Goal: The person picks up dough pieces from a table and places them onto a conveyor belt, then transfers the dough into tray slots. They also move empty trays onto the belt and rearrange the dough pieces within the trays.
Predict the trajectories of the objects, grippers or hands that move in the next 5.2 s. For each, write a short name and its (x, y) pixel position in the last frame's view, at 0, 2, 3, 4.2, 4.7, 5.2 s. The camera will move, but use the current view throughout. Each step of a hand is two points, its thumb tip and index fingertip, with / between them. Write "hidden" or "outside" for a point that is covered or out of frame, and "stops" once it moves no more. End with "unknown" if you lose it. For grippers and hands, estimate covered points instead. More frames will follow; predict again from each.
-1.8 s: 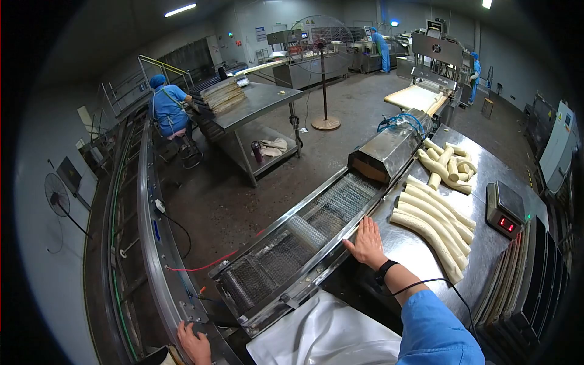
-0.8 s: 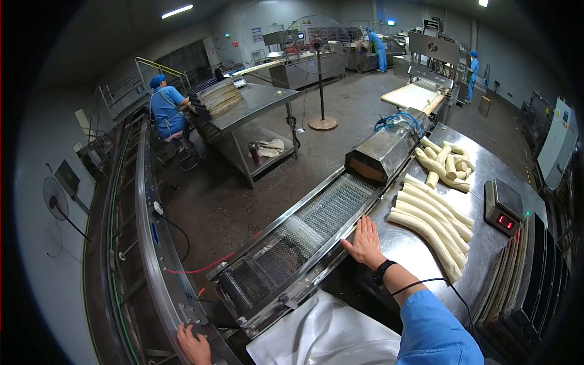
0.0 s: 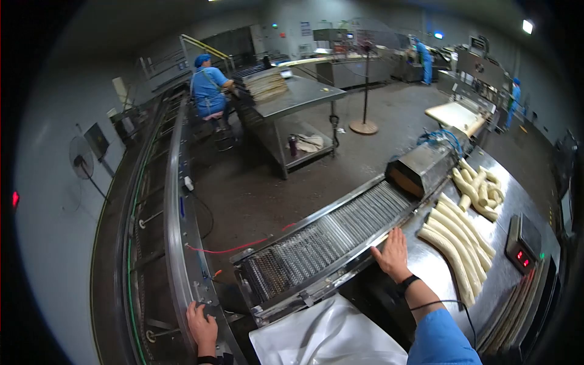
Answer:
black slotted baking tray: (543, 315) hidden (509, 242) (157, 359) (138, 266) (142, 219)
long dough log: hidden hidden (332, 238) (332, 238) (290, 272) (293, 261)
left hand: (207, 319)/(201, 309) (439, 251)/(439, 238) (433, 257)/(427, 252) outside (160, 308)/(153, 313) (234, 281)/(221, 265)
right hand: (374, 248)/(394, 230) (529, 302)/(533, 302) (539, 289)/(543, 281) (171, 284)/(165, 277) (246, 284)/(243, 269) (308, 259)/(312, 248)

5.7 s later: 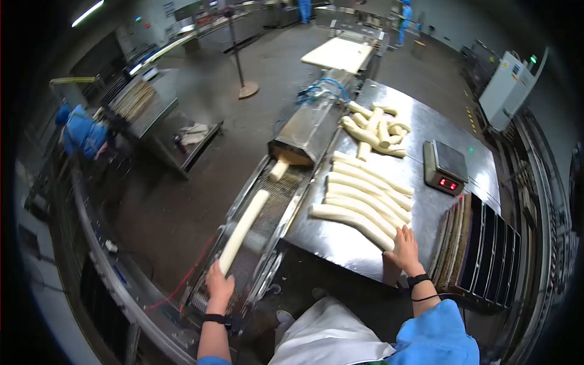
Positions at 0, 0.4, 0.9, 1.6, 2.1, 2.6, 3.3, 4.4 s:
long dough log: (363, 210) (363, 210) (363, 210) (346, 228) (297, 268) outside outside outside
long dough log: (356, 222) (357, 224) (356, 220) (338, 228) (284, 287) outside outside outside
long dough log: (243, 232) (226, 252) (278, 256) (329, 245) (286, 286) outside outside outside
pair of dough logs: (367, 194) (367, 194) (367, 194) (362, 217) (313, 257) outside outside outside
long dough log: (279, 169) (279, 169) (279, 169) (279, 169) (279, 169) (279, 169) (217, 278) (275, 218)
left hand: (230, 278)/(216, 261) (227, 275)/(215, 260) (297, 254)/(295, 254) (351, 247)/(346, 242) (285, 298)/(284, 283) outside outside outside
right hand: (387, 253)/(400, 228) (386, 250)/(414, 235) (379, 222)/(397, 195) (371, 233)/(366, 234) (318, 277)/(303, 257) outside (216, 299)/(204, 291) (258, 212)/(257, 198)

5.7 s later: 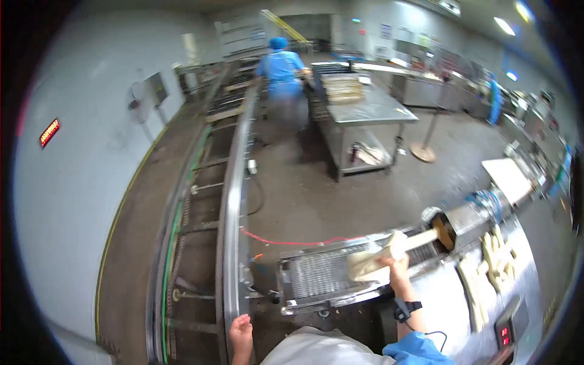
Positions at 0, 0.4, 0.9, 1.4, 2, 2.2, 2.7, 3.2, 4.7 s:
long dough log: (379, 258) (435, 296) (454, 303) (454, 303) (454, 303) (454, 303) (456, 305) (449, 287) (448, 304)
long dough log: (422, 239) (422, 239) (422, 239) (385, 248) (400, 269) (438, 303) (444, 319) (437, 299) (438, 306)
long dough log: hidden hidden hidden hidden (433, 239) (433, 239) (433, 239) (433, 239) (353, 265)
left hand: (250, 325)/(246, 317) (277, 309)/(277, 300) (271, 312)/(270, 304) (240, 348)/(234, 344) (263, 312)/(262, 305) (277, 305)/(277, 298) (294, 308)/(296, 299) (290, 324)/(289, 316) (317, 293)/(315, 287)
right hand: (381, 263)/(384, 254) (444, 327)/(447, 332) (418, 315)/(428, 307) (340, 267)/(337, 259) (433, 286)/(437, 283) (448, 338)/(451, 341) (460, 345)/(459, 351) (435, 296)/(458, 280) (421, 344)/(446, 338)

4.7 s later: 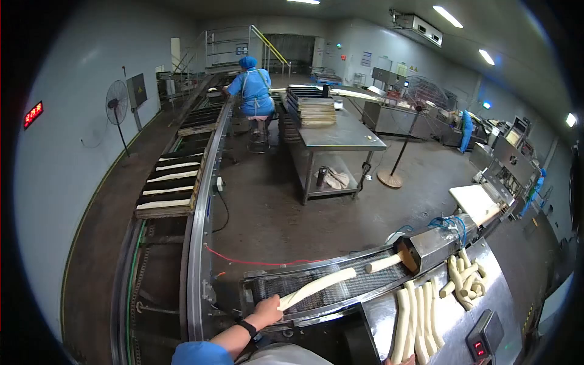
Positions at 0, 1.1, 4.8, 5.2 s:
long dough log: (315, 287) (288, 308) hidden hidden
left hand: (279, 313)/(277, 306) (297, 332)/(293, 328) unknown
right hand: (388, 361)/(415, 355) (372, 349)/(385, 338) unknown

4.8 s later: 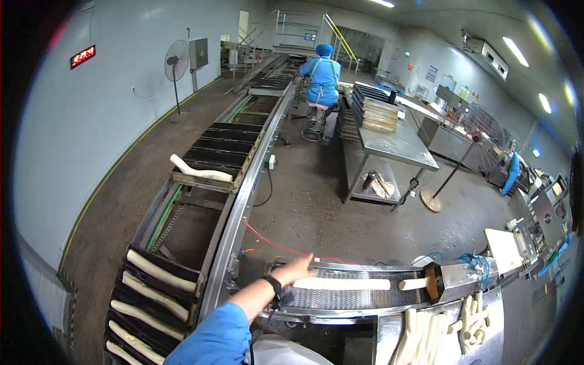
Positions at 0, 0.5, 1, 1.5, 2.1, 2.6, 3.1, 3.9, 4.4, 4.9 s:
long dough log: (201, 172) (201, 172) (201, 172) (201, 172) (142, 251) (144, 265) (143, 292) (118, 336) (118, 336) hidden
long dough log: (341, 284) (333, 288) (308, 288) (206, 207) (141, 239) (141, 239) (141, 239) (134, 305) (141, 334) hidden
pair of dough logs: (411, 338) (411, 338) (411, 338) (411, 340) (253, 253) (141, 225) stops
long dough log: (413, 284) (413, 284) (413, 284) (413, 284) (413, 284) (344, 284) (314, 277) (173, 238) (166, 260) (157, 282)
long dough log: hidden hidden hidden hidden hidden (328, 299) (328, 299) (328, 299) (360, 295) (407, 338)

